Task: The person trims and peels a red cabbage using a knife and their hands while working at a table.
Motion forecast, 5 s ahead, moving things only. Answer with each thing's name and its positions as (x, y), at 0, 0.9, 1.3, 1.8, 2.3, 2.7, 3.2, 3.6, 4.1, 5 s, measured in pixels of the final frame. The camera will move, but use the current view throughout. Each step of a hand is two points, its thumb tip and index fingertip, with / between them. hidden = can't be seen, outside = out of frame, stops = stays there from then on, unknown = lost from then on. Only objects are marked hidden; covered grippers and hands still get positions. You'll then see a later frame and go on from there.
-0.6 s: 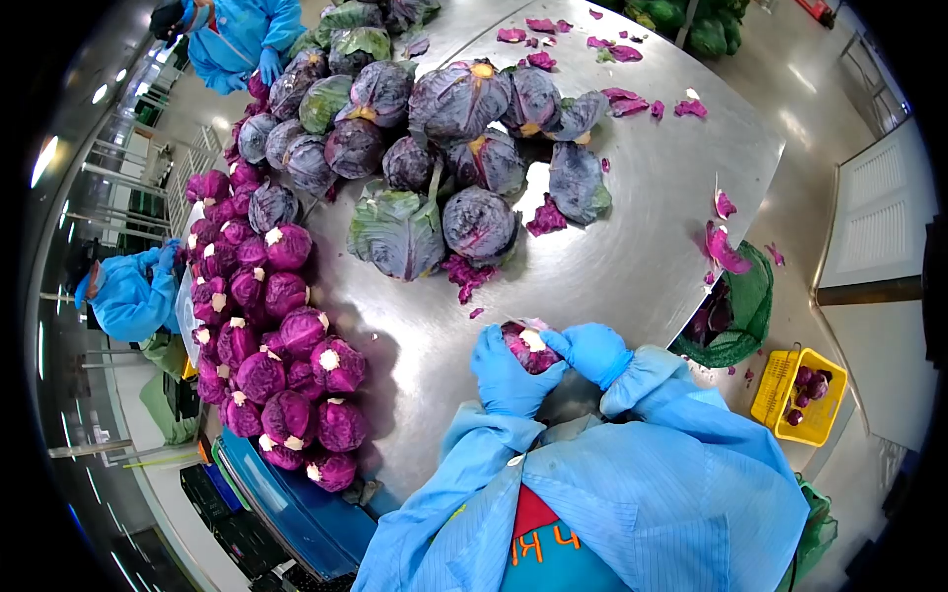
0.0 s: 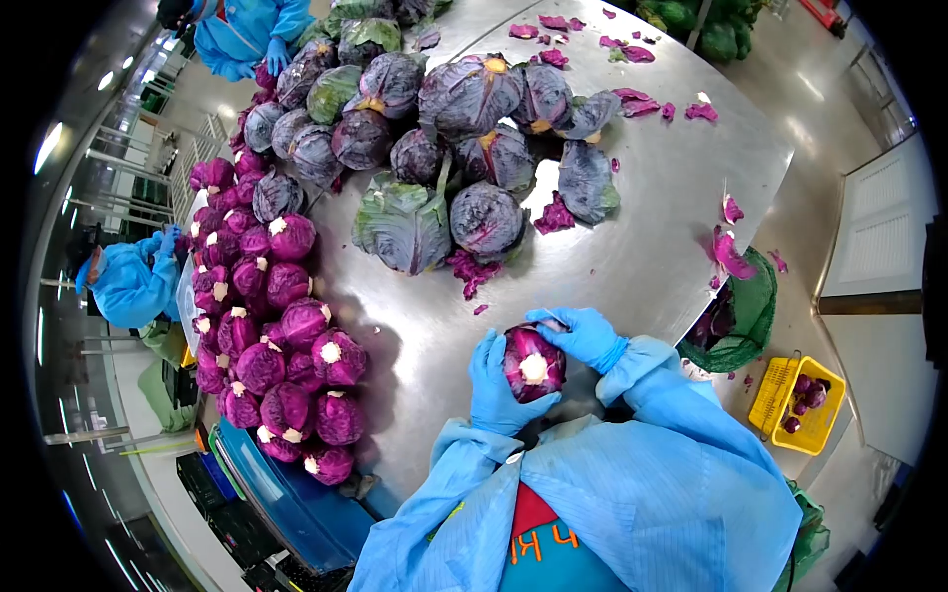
trimmed red cabbage: (533, 363) (534, 348) (533, 347) (553, 343) (563, 328) (563, 324) (565, 321) (565, 325) (547, 352) (540, 351)
small knife: (551, 326) (579, 323) (591, 322) (605, 321) hidden hidden hidden (606, 299) (589, 299) (558, 299)
large purple cabbage leaf: (545, 327) (690, 261) stops
medium purple cabbage leaf: hidden hidden (625, 297) (665, 299) stops
small purple cabbage leaf piece: hidden hidden hidden hidden hidden hidden hidden (594, 295) (620, 285) (641, 265)
left hand: (554, 396)/(502, 339) (561, 372)/(497, 329) (552, 372)/(495, 327) (565, 375)/(519, 314) (585, 355)/(534, 302) (589, 350)/(532, 301) (590, 348)/(533, 296) (587, 354)/(535, 301) (561, 390)/(515, 326) (556, 388)/(509, 320)
right hand: (539, 332)/(541, 314) (570, 362)/(575, 336) (630, 296)/(639, 296) (599, 330)/(607, 338) (579, 341)/(596, 346) (579, 319)/(591, 332) (584, 318)/(600, 329) (607, 299)/(613, 301) (603, 294)/(619, 275) (556, 339)/(556, 320)

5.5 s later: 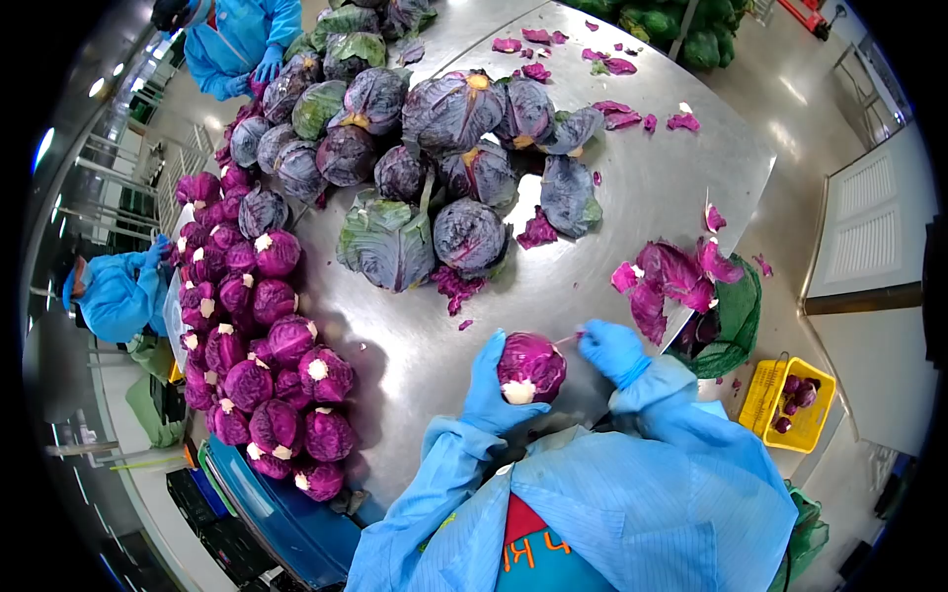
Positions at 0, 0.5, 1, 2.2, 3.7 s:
trimmed red cabbage: (530, 369) (514, 360) (516, 355) (514, 348) (526, 365)
small knife: (567, 337) (548, 342) (523, 348) (533, 327) hidden
left hand: (546, 407)/(501, 339) (528, 389)/(486, 328) (533, 390)/(494, 324) (535, 374)/(504, 323) (538, 392)/(514, 328)
right hand: (582, 337)/(583, 332) (547, 370)/(534, 336) (547, 372)/(540, 345) (544, 348)/(540, 330) (599, 264)/(608, 265)

